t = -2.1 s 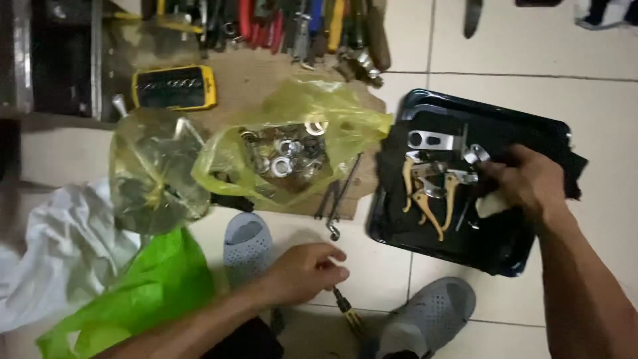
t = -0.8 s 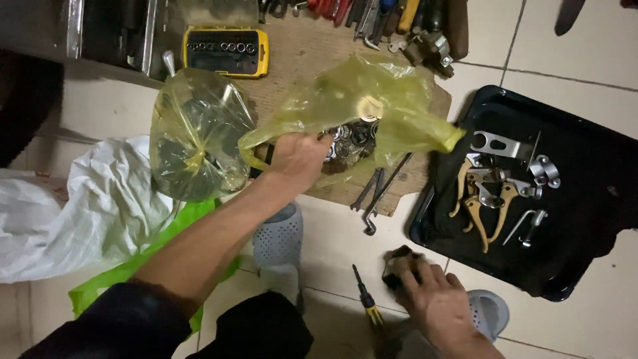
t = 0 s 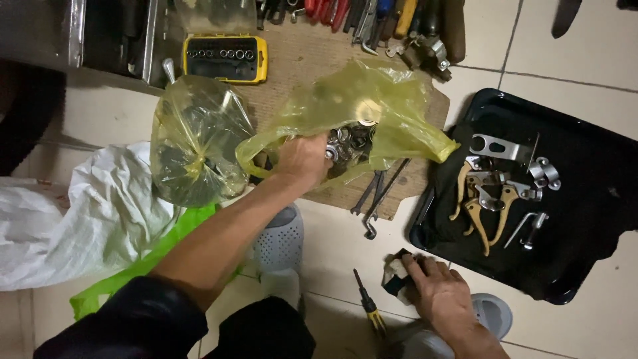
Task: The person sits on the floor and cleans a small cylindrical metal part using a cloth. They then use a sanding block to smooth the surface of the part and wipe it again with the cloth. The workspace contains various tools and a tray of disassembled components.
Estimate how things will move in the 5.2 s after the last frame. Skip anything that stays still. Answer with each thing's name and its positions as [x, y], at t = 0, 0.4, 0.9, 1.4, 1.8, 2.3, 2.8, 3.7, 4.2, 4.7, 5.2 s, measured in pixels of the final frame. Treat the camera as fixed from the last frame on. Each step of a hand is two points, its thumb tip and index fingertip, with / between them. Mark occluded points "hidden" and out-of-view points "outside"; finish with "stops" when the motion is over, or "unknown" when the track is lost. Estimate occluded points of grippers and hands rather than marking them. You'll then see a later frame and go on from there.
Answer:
beige and black striped cloth: [400, 274] [402, 274] [404, 275] [418, 290] outside hidden hidden hidden hidden hidden hidden
small cylindrical metal part: hidden hidden [323, 151] [340, 149] [443, 305] hidden hidden hidden hidden hidden hidden
left hand: [334, 164]/[326, 140] [332, 163]/[327, 150] [330, 162]/[321, 151] [347, 160]/[337, 146] [446, 320]/[481, 291] unknown
right hand: [409, 289]/[406, 256] [411, 293]/[405, 257] [413, 294]/[407, 258] [422, 282]/[425, 257] outside unknown

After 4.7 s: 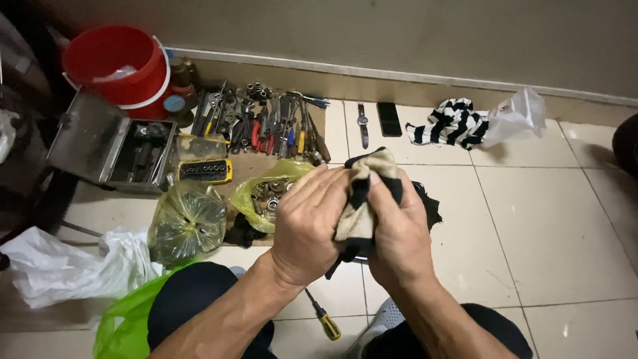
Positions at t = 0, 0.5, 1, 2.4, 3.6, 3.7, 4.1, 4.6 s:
beige and black striped cloth: [363, 201] [365, 202] [366, 204] [384, 220] [383, 239] [383, 242] [385, 254] [387, 257]
small cylindrical metal part: hidden hidden hidden [364, 195] [366, 199] [368, 200] stops
left hand: [375, 202]/[358, 175] [366, 198]/[362, 184] [371, 199]/[364, 178] [354, 191]/[357, 177] [370, 206]/[367, 189] [373, 209]/[366, 193] [371, 203]/[368, 199] [363, 193]/[359, 207]
right hand: [369, 173]/[363, 166] [370, 175]/[364, 170] [369, 186]/[367, 171] [350, 221]/[369, 168] [356, 225]/[368, 179] [361, 227]/[368, 186] [368, 226]/[368, 190] [366, 227]/[367, 190]

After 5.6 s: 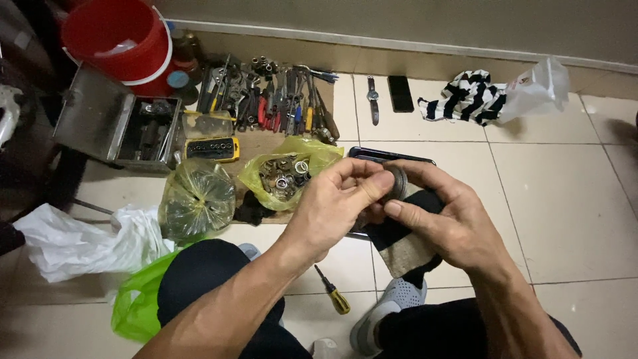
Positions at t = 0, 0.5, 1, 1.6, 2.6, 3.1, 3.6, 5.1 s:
beige and black striped cloth: [406, 237] [405, 231] [420, 196] [401, 209] [407, 222] [414, 221] [413, 215] [426, 219]
small cylindrical metal part: [395, 182] [383, 178] [379, 176] [379, 189] [383, 188] [388, 197] [385, 197] [390, 193]
left hand: [388, 179]/[386, 175] [381, 176]/[384, 173] [393, 190]/[387, 172] [386, 198]/[393, 174] [369, 205]/[384, 159] [380, 214]/[389, 163] [371, 218]/[392, 164] [398, 208]/[405, 195]
right hand: [390, 208]/[386, 168] [393, 203]/[390, 160] [453, 151]/[424, 148] [406, 176]/[396, 166] [417, 179]/[405, 159] [416, 184]/[405, 169] [411, 190]/[410, 171] [413, 191]/[422, 174]

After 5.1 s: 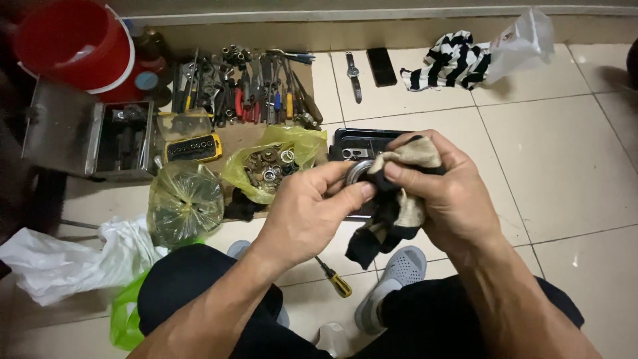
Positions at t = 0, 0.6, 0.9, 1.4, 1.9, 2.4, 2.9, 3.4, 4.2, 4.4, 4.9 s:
beige and black striped cloth: [401, 197] [400, 196] [402, 186] [394, 206] [342, 244] hidden hidden hidden hidden hidden hidden
small cylindrical metal part: [361, 175] [356, 177] [360, 171] [352, 164] [293, 198] [293, 263] [301, 259] [309, 255] [312, 261] [311, 263] [309, 258]
left hand: [370, 190]/[379, 175] [364, 193]/[372, 184] [368, 190]/[380, 176] [354, 175]/[351, 144] [291, 179]/[301, 180] [297, 248]/[296, 252] [307, 254]/[303, 252] [312, 270]/[308, 241] [316, 276]/[315, 245] [316, 280]/[315, 245] [311, 270]/[311, 240]
right hand: [385, 170]/[393, 150] [380, 178]/[390, 154] [378, 173]/[386, 148] [378, 191]/[371, 155] [344, 240]/[346, 232] [302, 272]/[299, 232] [299, 279]/[296, 247] [307, 276]/[321, 245] [316, 272]/[311, 272] [316, 276]/[313, 277] [313, 278]/[312, 270]

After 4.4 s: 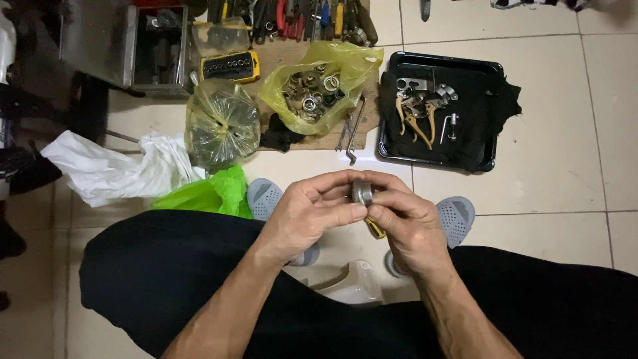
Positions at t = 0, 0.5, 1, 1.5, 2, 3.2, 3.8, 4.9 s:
small cylindrical metal part: [362, 192] [359, 187] [347, 177] [323, 172] [320, 177] [328, 170] [325, 161] [326, 169]
offset ring wrench: [355, 130] [355, 130] [355, 130] [355, 130] [355, 130] [353, 114] [357, 116] [366, 141]
left hand: [367, 212]/[367, 174] [360, 202]/[361, 168] [330, 165]/[355, 161] [306, 158]/[328, 157] [317, 173]/[325, 163] [319, 163]/[330, 162] [315, 152]/[333, 147] [317, 156]/[329, 146]
right hand: [366, 208]/[362, 209] [362, 209]/[362, 200] [371, 200]/[383, 195] [372, 220]/[376, 219] [355, 166]/[358, 165] [350, 148]/[348, 143] [358, 155]/[358, 146] [369, 150]/[368, 150]

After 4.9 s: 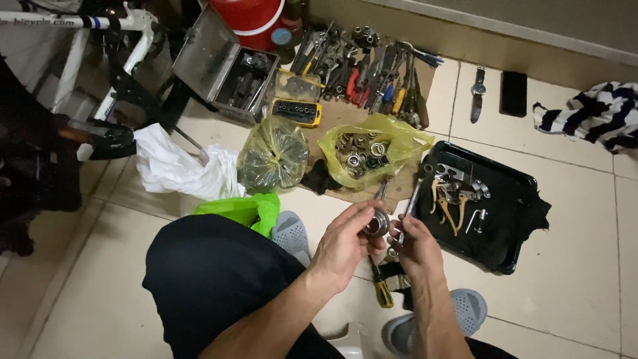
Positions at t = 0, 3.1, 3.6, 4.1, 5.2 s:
small cylindrical metal part: [375, 222] hidden hidden hidden [466, 107]
offset ring wrench: [410, 209] hidden hidden hidden [424, 178]
dark-handled hammer: [302, 50] [302, 50] [309, 39] [332, 12] outside
left hand: [371, 209]/[381, 204] [296, 56]/[297, 60] [311, 36]/[308, 31] [321, 22]/[316, 15] [479, 75]/[491, 89]

